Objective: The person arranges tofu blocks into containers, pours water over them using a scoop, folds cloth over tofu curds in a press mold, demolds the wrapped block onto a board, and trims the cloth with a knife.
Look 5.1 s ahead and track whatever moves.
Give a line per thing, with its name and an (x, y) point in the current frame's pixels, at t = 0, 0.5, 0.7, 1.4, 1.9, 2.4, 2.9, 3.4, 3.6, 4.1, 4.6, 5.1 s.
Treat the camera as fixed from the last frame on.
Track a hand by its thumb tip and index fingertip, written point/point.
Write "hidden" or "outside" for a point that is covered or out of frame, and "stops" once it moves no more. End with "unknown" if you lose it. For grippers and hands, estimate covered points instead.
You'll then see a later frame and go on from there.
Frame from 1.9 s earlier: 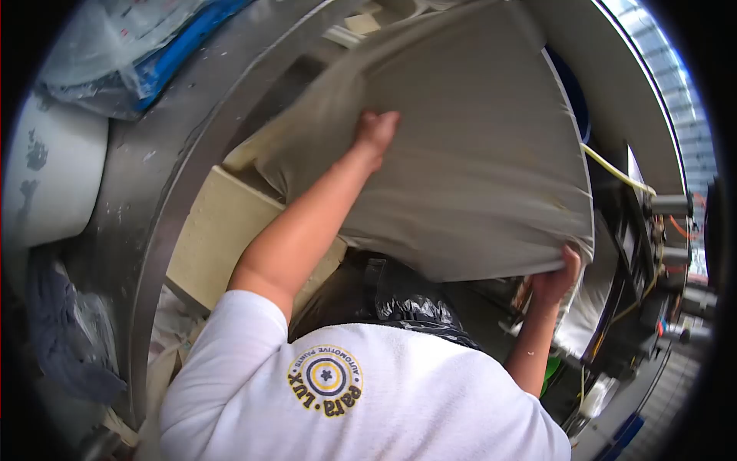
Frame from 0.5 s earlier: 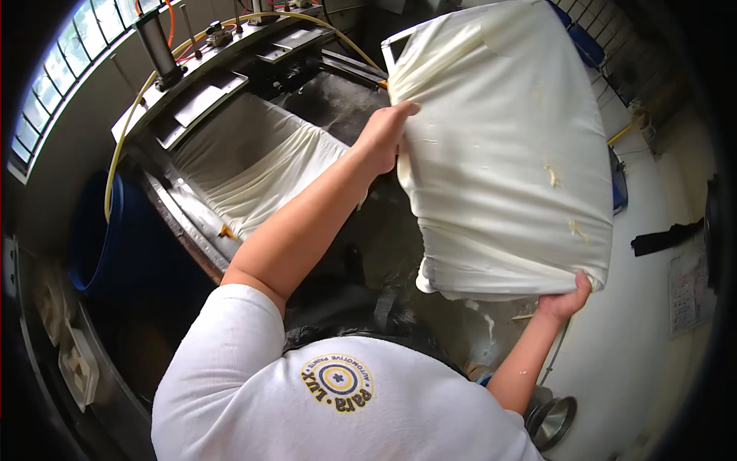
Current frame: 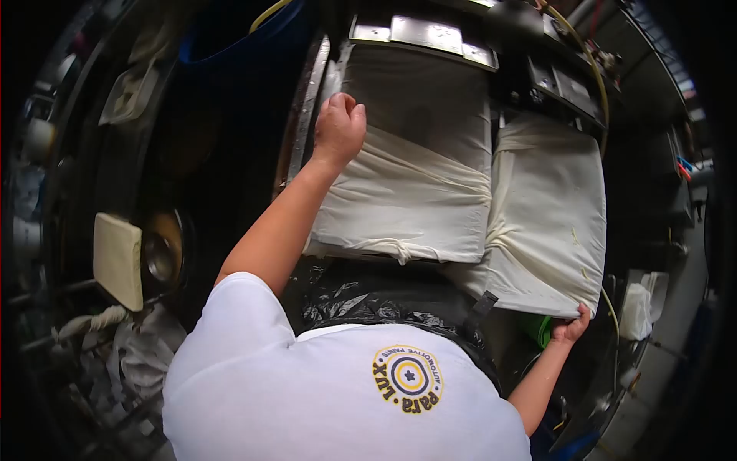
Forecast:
white cloth-covered press mold: (546, 217) (532, 131) (531, 173) (536, 181) (541, 181) (552, 185) (551, 181) (547, 179) (549, 180) (549, 179) (560, 180) (564, 180)
long knife with yellow handle: (354, 125) (339, 126) (333, 126) (561, 214) (598, 224) (597, 229) (605, 216) (620, 226) (611, 224) (619, 223) (593, 198) (598, 201)
left hand: (366, 114)/(357, 114) (373, 108)/(357, 111) (326, 150)/(308, 144) (546, 241)/(537, 228) (583, 261)/(576, 242) (585, 262)/(577, 249) (590, 254)/(582, 241) (605, 261)/(599, 244) (596, 259)/(589, 245) (602, 255)/(594, 244) (584, 231)/(574, 220) (584, 220)/(574, 210)
right hand: (582, 306)/(579, 290) (586, 203)/(571, 205) (585, 241)/(579, 240) (597, 258)/(593, 265) (604, 219)/(599, 222) (617, 226)/(613, 225) (609, 229)/(605, 232) (615, 214)/(612, 212) (616, 213)/(612, 207) (619, 215)/(613, 208) (627, 217)/(625, 218) (632, 219)/(628, 220)

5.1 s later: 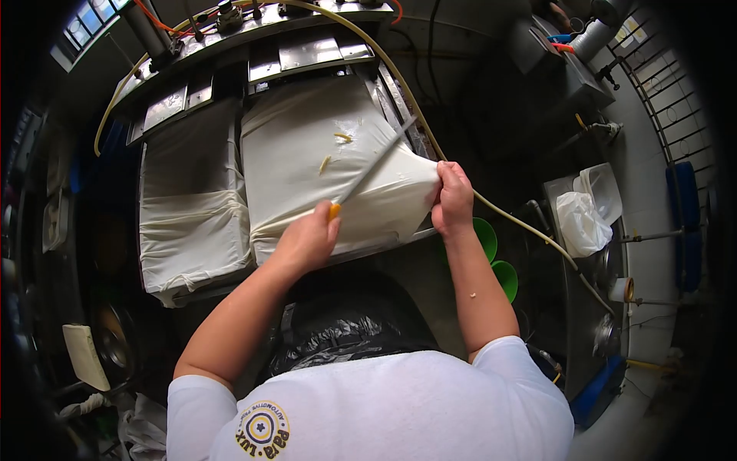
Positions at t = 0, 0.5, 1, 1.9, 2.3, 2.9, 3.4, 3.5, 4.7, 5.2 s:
white cloth-covered press mold: (328, 167) (330, 165) (329, 172) (325, 173) (301, 162) stops
long knife with yellow handle: (368, 171) (357, 166) (355, 181) (263, 156) (163, 209) (174, 224) (163, 204) (163, 196) (156, 243) (89, 273)
left hand: (333, 214)/(323, 206) (324, 204)/(312, 200) (344, 244)/(333, 230) (239, 226)/(236, 218) (166, 256)/(156, 249) (177, 266)/(163, 257) (164, 246)/(149, 240) (172, 246)/(159, 241) (183, 393)/(183, 392) (167, 406)/(170, 407)
right hand: (443, 162)/(437, 166) (449, 165)/(444, 171) (447, 173)/(439, 174) (451, 175)/(451, 175) (329, 130)/(332, 128) (330, 151)/(334, 150) (327, 127)/(327, 123) (331, 129)/(331, 126) (156, 253)/(164, 229) (98, 293)/(95, 280)

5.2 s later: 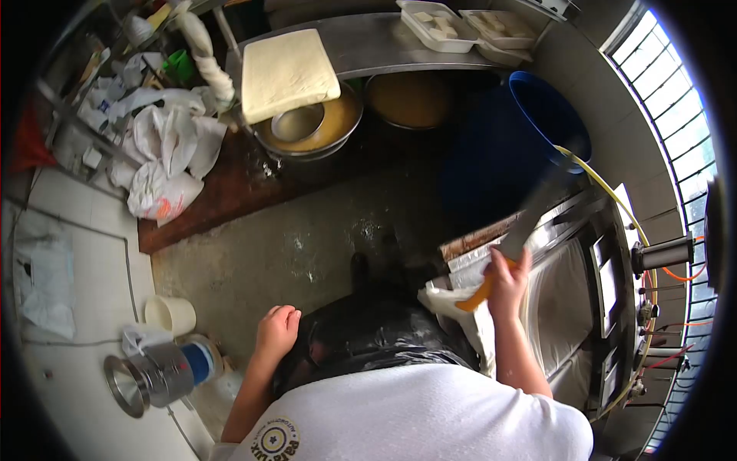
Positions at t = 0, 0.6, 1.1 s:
long knife with yellow handle: (518, 236) (387, 158) (361, 62)
left hand: (297, 312)/(293, 311) (249, 162)/(249, 169) (239, 122)/(249, 123)
right hand: (493, 252)/(506, 243) (386, 173)/(390, 173) (355, 87)/(362, 81)

